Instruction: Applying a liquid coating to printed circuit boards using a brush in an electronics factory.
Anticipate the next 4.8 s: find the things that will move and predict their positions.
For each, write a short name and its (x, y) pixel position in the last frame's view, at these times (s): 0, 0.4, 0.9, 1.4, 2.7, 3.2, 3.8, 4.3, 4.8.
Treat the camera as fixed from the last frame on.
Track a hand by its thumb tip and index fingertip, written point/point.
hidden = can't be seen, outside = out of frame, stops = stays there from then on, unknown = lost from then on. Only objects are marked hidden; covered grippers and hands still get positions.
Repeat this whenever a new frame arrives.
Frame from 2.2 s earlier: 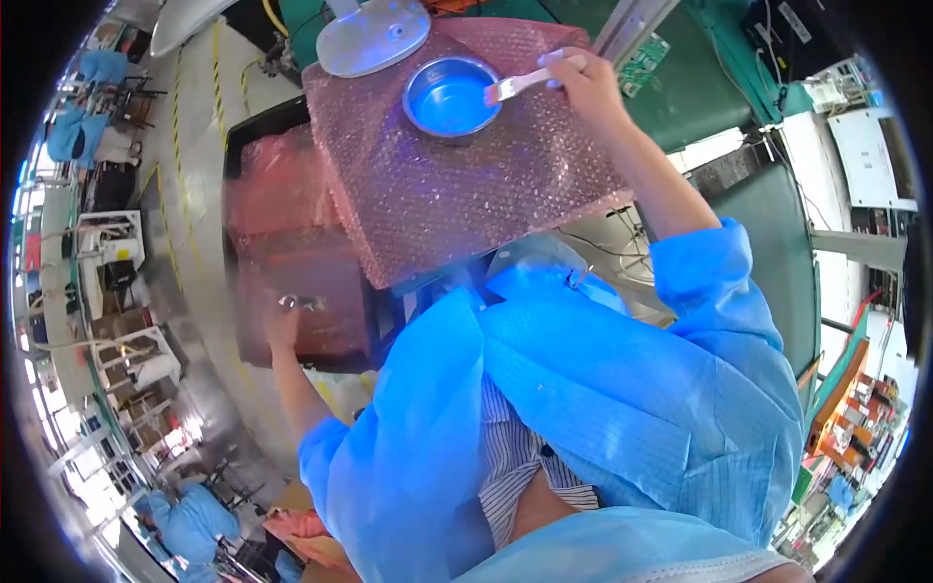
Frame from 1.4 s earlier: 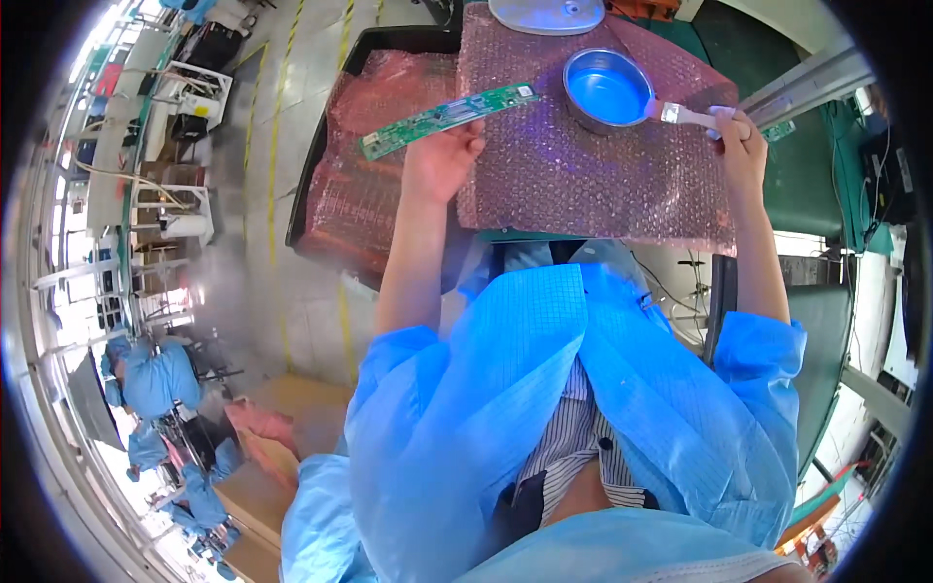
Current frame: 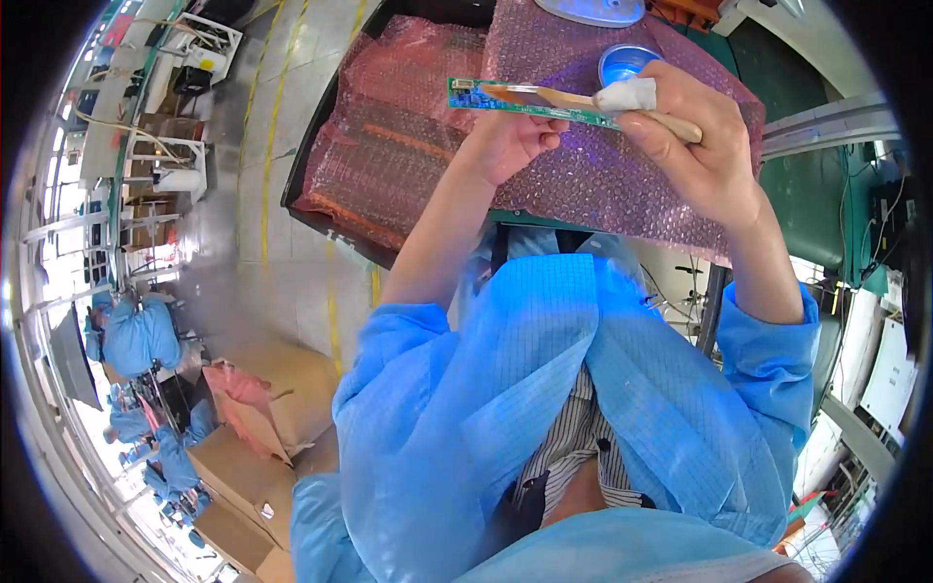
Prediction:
wooden-handled paint brush: (583, 105) (535, 115) (550, 89) (587, 79) (550, 91) (582, 75) (591, 75) (593, 79) (600, 74)
narrow green circuit board: (534, 102) (520, 101) (511, 96) (521, 103) (479, 80) (474, 86) (480, 102) (478, 117) (476, 119)
left hand: (515, 91)/(551, 91) (514, 93)/(547, 95) (489, 80)/(537, 76) (489, 81)/(541, 83) (464, 75)/(470, 77) (457, 77)/(473, 76) (508, 101)/(490, 107) (501, 99)/(493, 100) (489, 115)/(466, 123)
right hand: (623, 126)/(613, 105) (580, 139)/(564, 113) (588, 75)/(573, 65) (608, 64)/(590, 59) (606, 61)/(583, 67) (618, 64)/(598, 66) (632, 59)/(610, 62) (639, 56)/(619, 60) (645, 59)/(624, 61)

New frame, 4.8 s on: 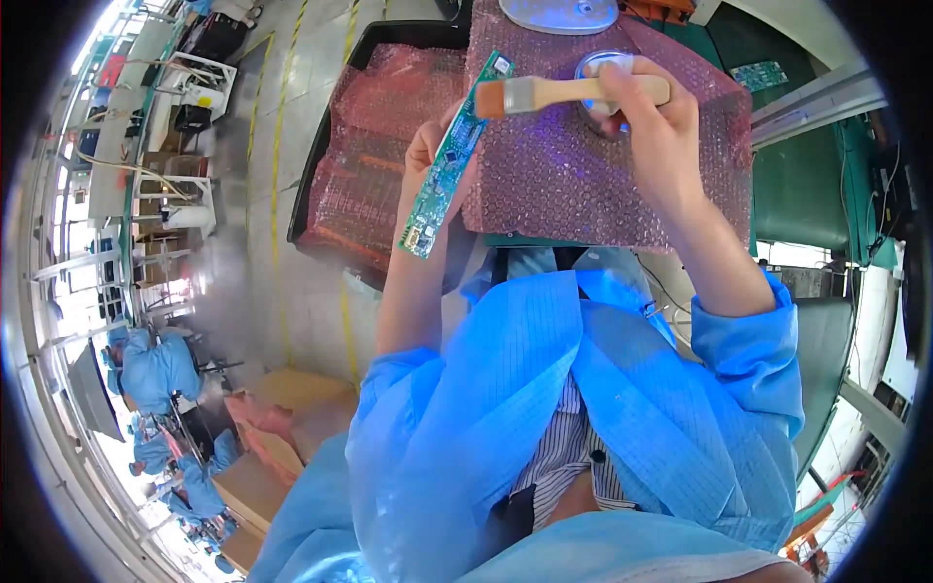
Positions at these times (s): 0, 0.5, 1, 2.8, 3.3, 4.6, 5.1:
wooden-handled paint brush: (566, 93) (567, 77) (564, 68) (567, 100) (559, 101) (554, 108) (658, 131)
narrow green circuit board: (455, 152) (453, 156) (446, 158) (447, 155) (441, 145) (429, 154) (462, 150)
left hand: (467, 146)/(445, 156) (469, 156)/(438, 165) (469, 151)/(446, 163) (437, 146)/(426, 166) (423, 131)/(437, 127) (413, 153)/(430, 132) (442, 142)/(447, 138)
right hand: (607, 71)/(589, 75) (611, 60)/(590, 64) (591, 79)/(587, 57) (598, 98)/(587, 89) (593, 97)/(576, 86) (576, 93)/(568, 88) (700, 127)/(686, 118)

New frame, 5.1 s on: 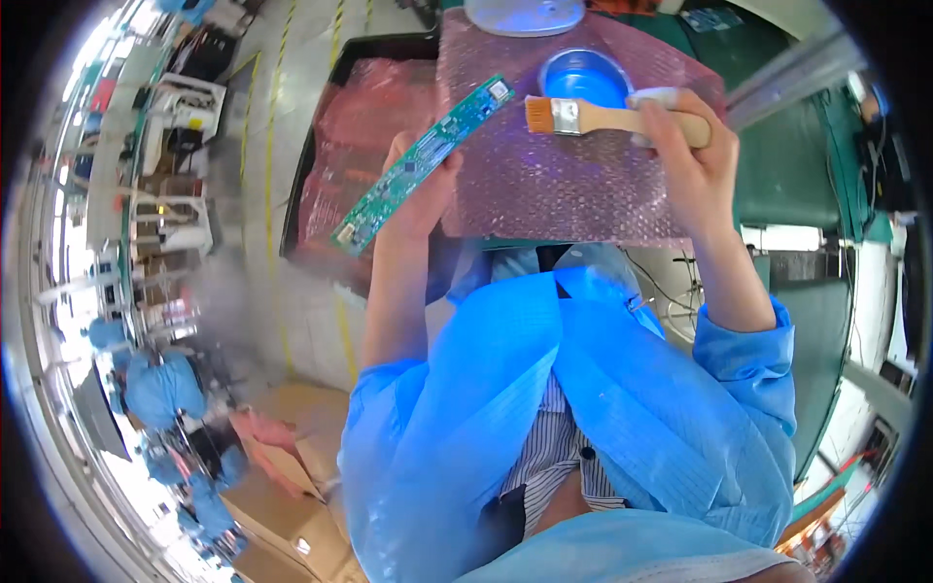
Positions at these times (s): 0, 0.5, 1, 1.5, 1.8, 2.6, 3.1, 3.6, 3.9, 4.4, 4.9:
wooden-handled paint brush: (612, 121) (824, 273) (810, 314) (793, 254) (741, 189) (716, 80) (703, 89) (636, 88) (594, 94) (605, 115) (624, 119)
narrow green circuit board: (420, 159) (735, 186) (756, 150) (766, 139) stops
pink bubble wrap sheet: (367, 157) (367, 157) (367, 157) (367, 157) (367, 157) (407, 184) (367, 206) (318, 285) (324, 262) (300, 283) (288, 140)
left hand: (406, 153)/(411, 149) (739, 181)/(754, 173) (754, 177)/(752, 169) (629, 223)/(638, 216) (359, 196)/(361, 189) (457, 171)/(452, 151) (351, 164)/(350, 162) (284, 323)/(284, 320) (362, 267)/(339, 261) (288, 303)/(283, 303) (254, 146)/(251, 139)
right hand: (654, 111)/(641, 104) (842, 312)/(838, 299) (824, 350)/(821, 340) (820, 289)/(814, 279) (782, 215)/(776, 204) (755, 89)/(757, 83) (748, 88)/(741, 85) (685, 85)/(679, 76) (638, 111)/(638, 76) (653, 106)/(648, 97) (682, 113)/(672, 106)

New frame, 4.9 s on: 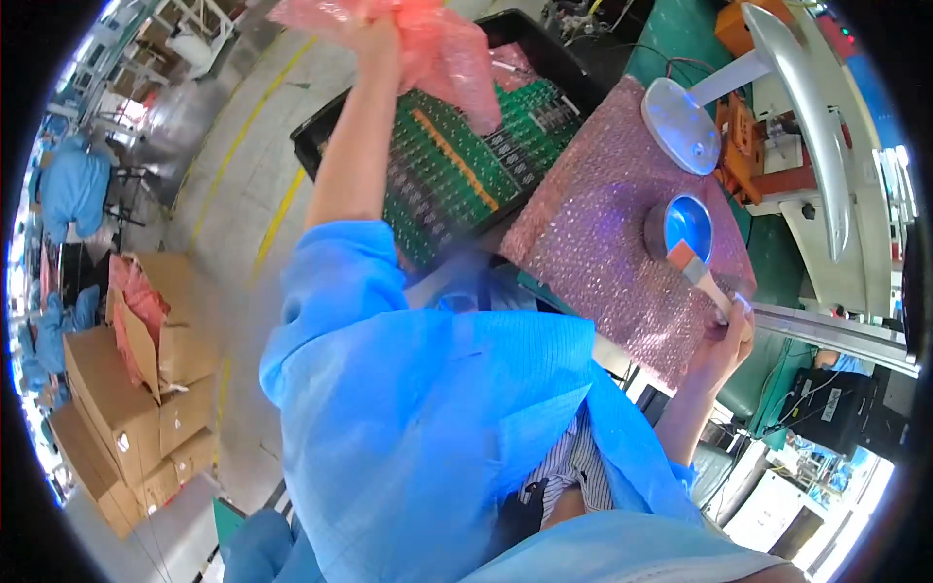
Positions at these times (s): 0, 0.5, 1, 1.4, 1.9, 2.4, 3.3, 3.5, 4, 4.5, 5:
wooden-handled paint brush: (704, 281) (746, 314) (746, 294) (743, 290) (719, 300) (711, 318) (698, 313) (696, 312) (693, 313) stops
pink bubble wrap sheet: (415, 41) (501, 11) (515, 25) (520, 30) stops
left hand: (383, 15)/(385, 7) (538, 54)/(519, 38) (527, 77)/(515, 76) (472, 124)/(469, 120) (401, 239)/(402, 226) stops
right hand: (743, 310)/(737, 298) (769, 340)/(765, 336) (771, 321)/(765, 317) (769, 322)/(762, 315) (747, 330)/(741, 323) (737, 345)/(729, 338) (724, 339)/(717, 332) (723, 338)/(715, 331) (720, 337)/(712, 330) stops

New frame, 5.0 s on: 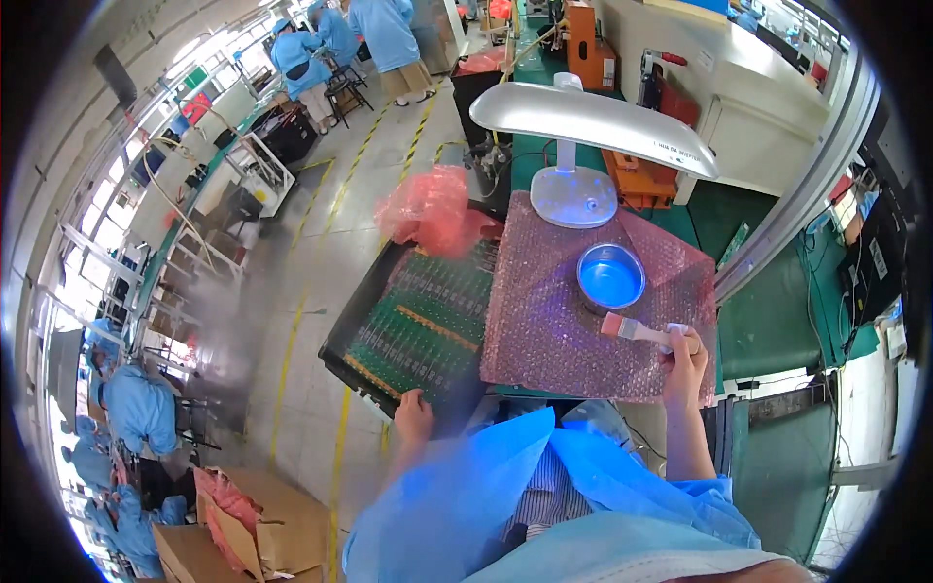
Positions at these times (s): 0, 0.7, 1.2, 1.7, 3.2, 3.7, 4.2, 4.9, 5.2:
wooden-handled paint brush: (641, 331) (639, 333) (642, 330) (719, 319) (756, 358) (763, 366) stops
right hand: (677, 330)/(669, 330) (676, 329)/(667, 331) (680, 328)/(672, 327) (734, 332)/(729, 327) (772, 375)/(768, 369) (776, 387)/(771, 379) stops

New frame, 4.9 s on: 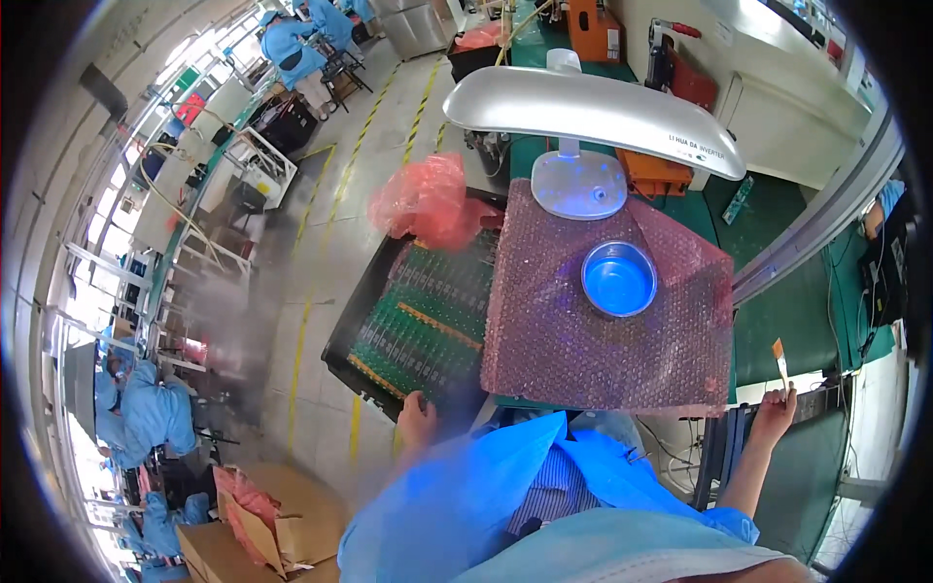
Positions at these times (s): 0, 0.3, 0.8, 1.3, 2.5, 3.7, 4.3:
left hand: (430, 405)/(421, 396) (429, 404)/(421, 396) (429, 403)/(421, 395) (430, 404)/(422, 394) (433, 402)/(422, 393) (226, 199)/(186, 174) (439, 417)/(430, 408)

